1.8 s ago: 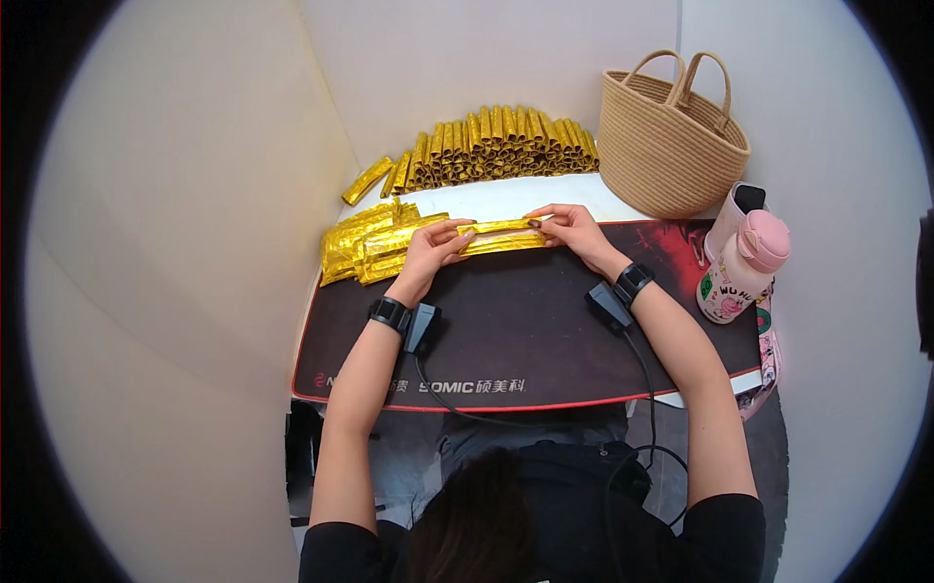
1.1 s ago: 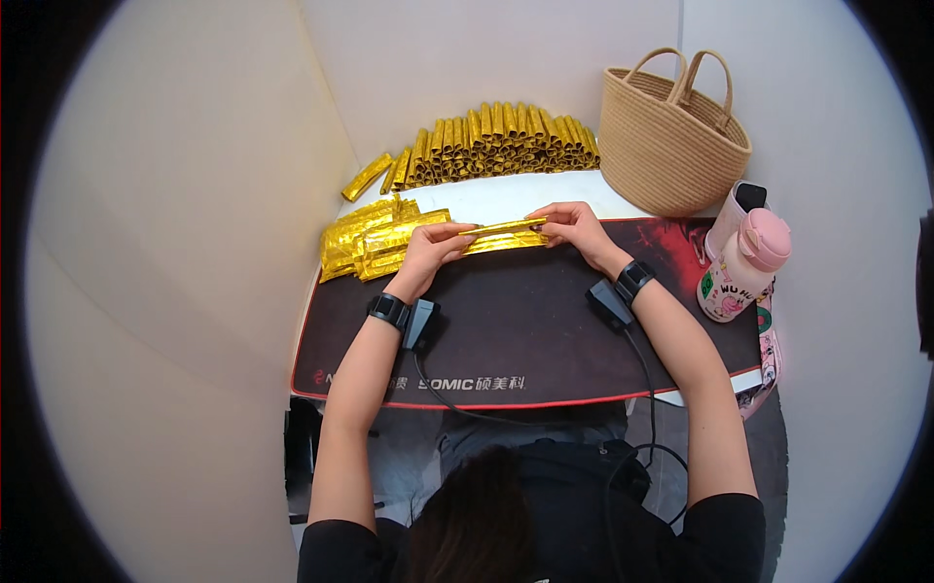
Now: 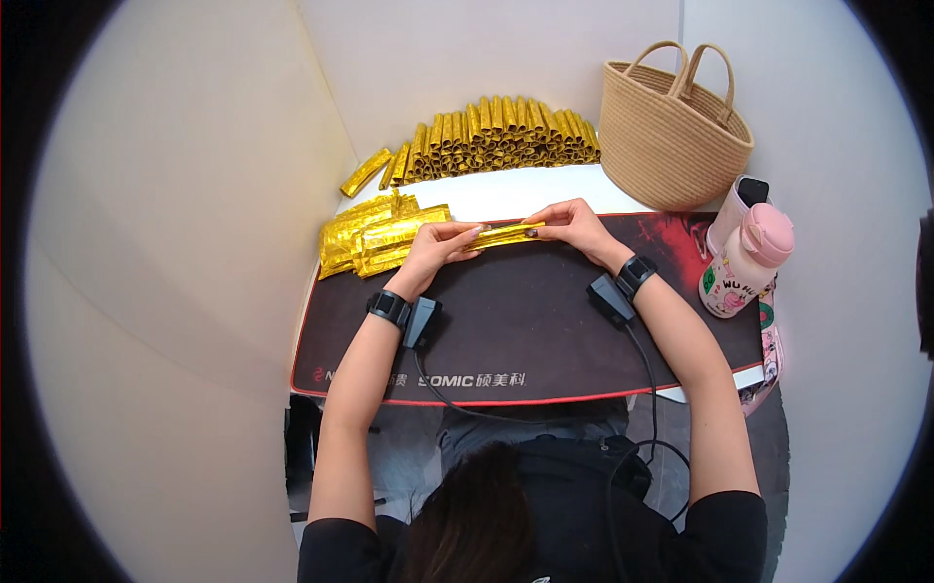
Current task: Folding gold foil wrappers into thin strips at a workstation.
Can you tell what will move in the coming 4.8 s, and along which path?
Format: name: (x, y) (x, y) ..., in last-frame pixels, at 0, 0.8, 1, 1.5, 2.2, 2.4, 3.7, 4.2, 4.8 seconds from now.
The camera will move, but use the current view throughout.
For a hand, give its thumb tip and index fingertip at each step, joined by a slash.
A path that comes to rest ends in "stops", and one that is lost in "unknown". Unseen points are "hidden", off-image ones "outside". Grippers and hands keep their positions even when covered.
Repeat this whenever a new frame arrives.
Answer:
gold foil wrapper folded into a strip: (505, 235) (500, 239) (496, 241) (495, 255) (495, 252) (495, 253) (502, 243) (484, 217) (488, 261)
left hand: (475, 233)/(482, 228) (498, 245)/(503, 230) (492, 234)/(503, 228) (505, 237)/(520, 243) (498, 235)/(516, 239) (499, 235)/(515, 238) (503, 244)/(503, 235) (472, 219)/(472, 197) (497, 230)/(513, 244)
right hand: (535, 230)/(525, 219) (526, 238)/(516, 215) (528, 232)/(528, 213) (527, 233)/(527, 230) (530, 217)/(521, 220) (530, 217)/(520, 220) (530, 212)/(525, 212) (531, 209)/(523, 204) (518, 232)/(504, 201)

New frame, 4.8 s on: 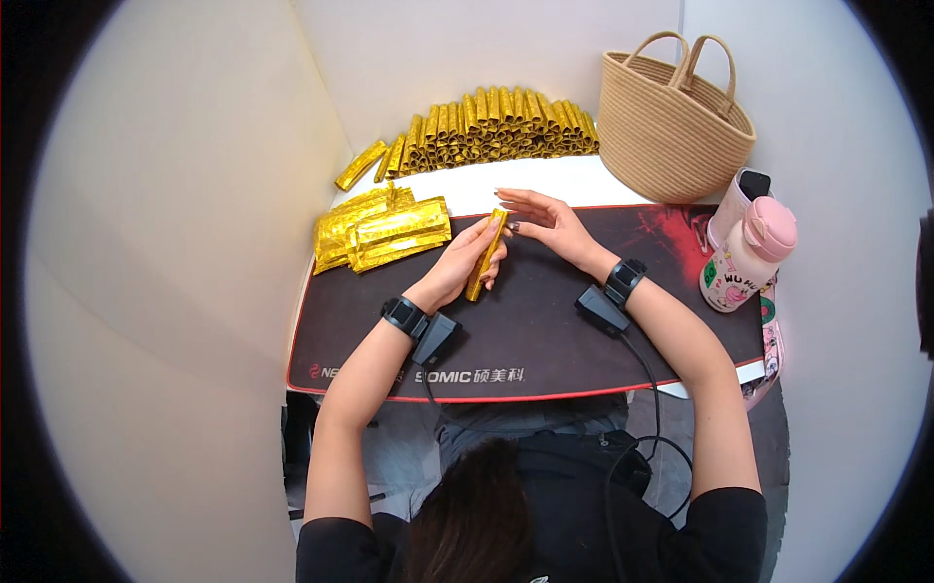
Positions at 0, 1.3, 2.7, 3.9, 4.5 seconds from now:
gold foil wrapper folded into a strip: (486, 254) (498, 264) (479, 265) (494, 239) (493, 236)
left hand: (495, 222)/(511, 237) (518, 285)/(506, 277) (507, 269)/(509, 273) (492, 229)/(511, 241) (493, 232)/(510, 234)
right hand: (516, 225)/(502, 193) (528, 247)/(515, 244) (514, 252)/(509, 239) (521, 216)/(508, 214) (521, 219)/(512, 214)

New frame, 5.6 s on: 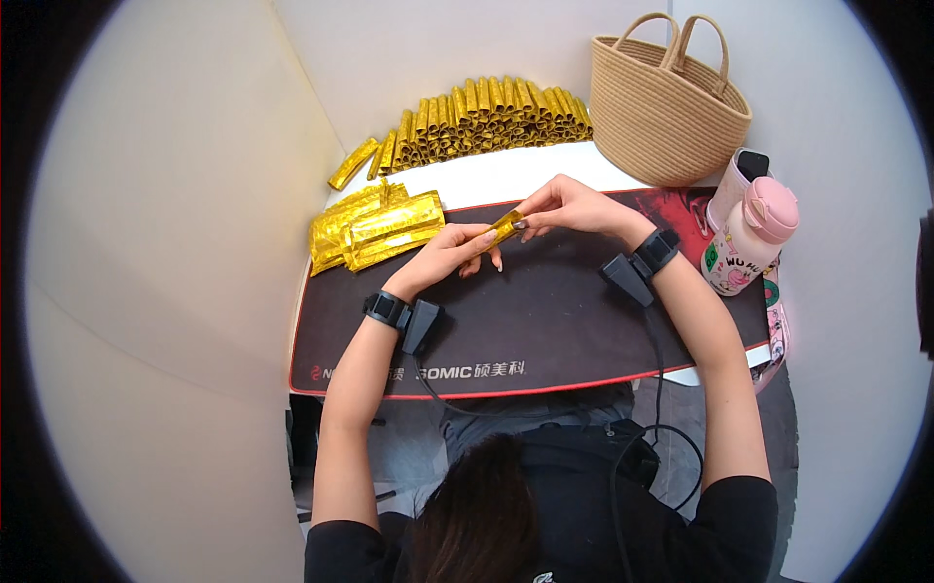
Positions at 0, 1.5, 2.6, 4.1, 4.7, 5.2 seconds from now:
gold foil wrapper folded into a strip: (490, 238) (483, 259) (485, 258) (479, 265) (484, 265) (492, 249)
left hand: (495, 236)/(508, 246) (491, 241)/(512, 264) (489, 235)/(517, 261) (496, 244)/(515, 266) (500, 247)/(521, 266) (498, 246)/(514, 258)
right hand: (526, 226)/(511, 219) (521, 237)/(506, 233) (523, 234)/(505, 229) (522, 245)/(514, 238) (525, 242)/(510, 236) (531, 234)/(515, 226)

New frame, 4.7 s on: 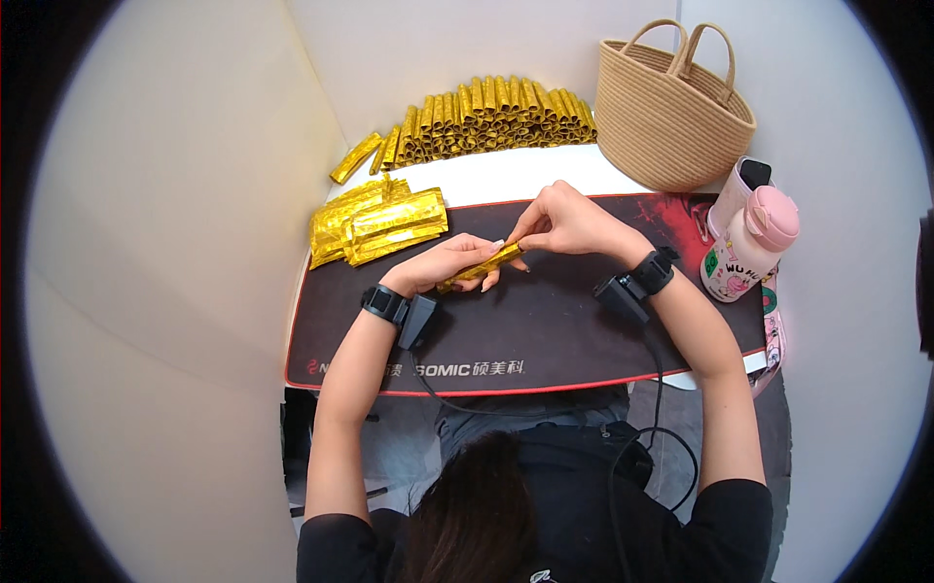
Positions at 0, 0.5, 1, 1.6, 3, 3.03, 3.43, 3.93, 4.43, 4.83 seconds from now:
gold foil wrapper folded into a strip: (485, 264) (493, 247) (488, 253) (492, 238) (534, 171) (535, 169) (527, 172) (516, 198) (511, 214) (513, 215)
left hand: (501, 246)/(521, 265) (499, 245)/(514, 258) (497, 235)/(513, 262) (495, 224)/(483, 259) (462, 198)/(466, 182) (462, 197)/(467, 183) (481, 215)/(494, 212) (493, 247)/(506, 251) (506, 266)/(519, 266) (555, 267)/(563, 271)
right hand: (526, 242)/(512, 235) (532, 234)/(516, 225) (524, 233)/(515, 228) (532, 225)/(521, 218) (555, 184)/(564, 178) (557, 182)/(565, 176) (560, 194)/(566, 189) (554, 222)/(559, 215) (552, 231)/(557, 224) (555, 230)/(560, 223)

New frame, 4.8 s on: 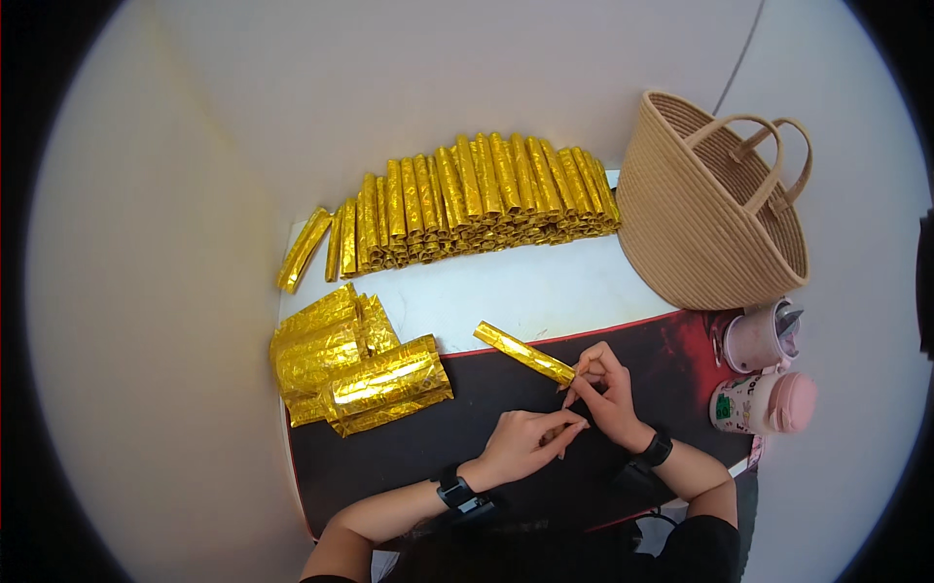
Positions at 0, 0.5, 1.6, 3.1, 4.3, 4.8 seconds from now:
gold foil wrapper folded into a strip: (524, 354) (561, 309) (577, 183) hidden hidden hidden
gold foil wrapper with paper backing: (384, 377) (384, 377) (384, 377) (384, 377) (417, 285) (480, 295)
left hand: (576, 430)/(582, 426) (578, 441)/(582, 436) (580, 439)/(582, 437) (585, 440)/(587, 437) (541, 406)/(550, 402) (478, 323)/(460, 289)
right hand: (574, 376)/(581, 371) (595, 349)/(596, 347) (595, 219)/(595, 214) (475, 399)/(446, 388) (494, 323)/(481, 261) (543, 294)/(528, 264)

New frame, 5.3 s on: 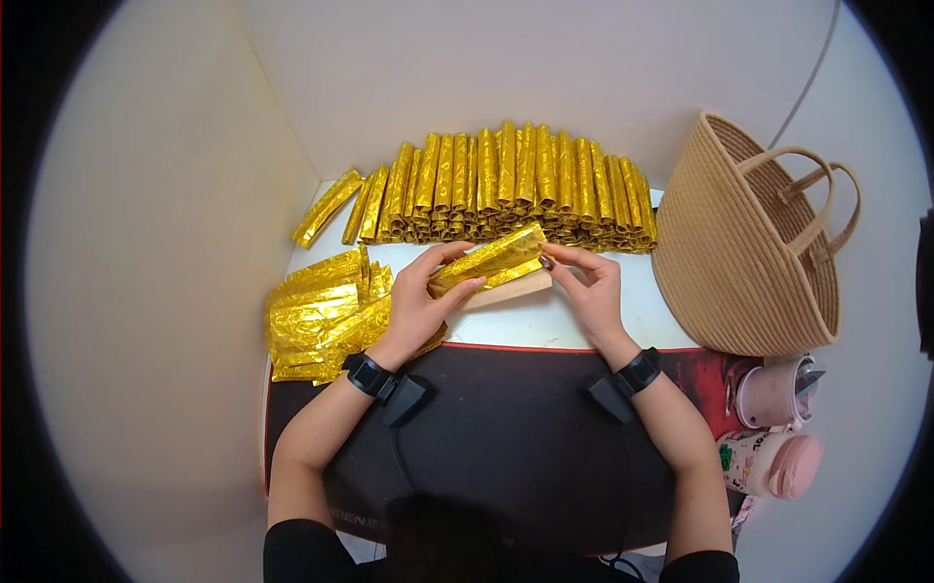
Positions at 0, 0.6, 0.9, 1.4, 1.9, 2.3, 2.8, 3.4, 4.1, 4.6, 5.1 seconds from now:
gold foil wrapper with paper backing: (490, 264) (495, 295) (496, 302) (481, 275) (495, 280) (510, 293) (502, 348) (499, 348) (511, 366) (471, 310) (470, 312)
left hand: (477, 281)/(469, 248) (473, 290)/(475, 275) (476, 295)/(474, 273) (432, 261)/(433, 251) (457, 279)/(460, 260) (468, 303)/(473, 267) (484, 310)/(489, 281) (476, 297)/(478, 286) (493, 317)/(486, 313) (439, 262)/(450, 252) (435, 264)/(451, 260)
right hand: (550, 264)/(544, 247) (538, 283)/(533, 262) (543, 278)/(543, 271) (552, 286)/(555, 226) (541, 281)/(542, 257) (553, 271)/(545, 253) (525, 306)/(522, 279) (531, 299)/(519, 287) (526, 315)/(510, 279) (518, 377)/(488, 354) (516, 367)/(478, 352)

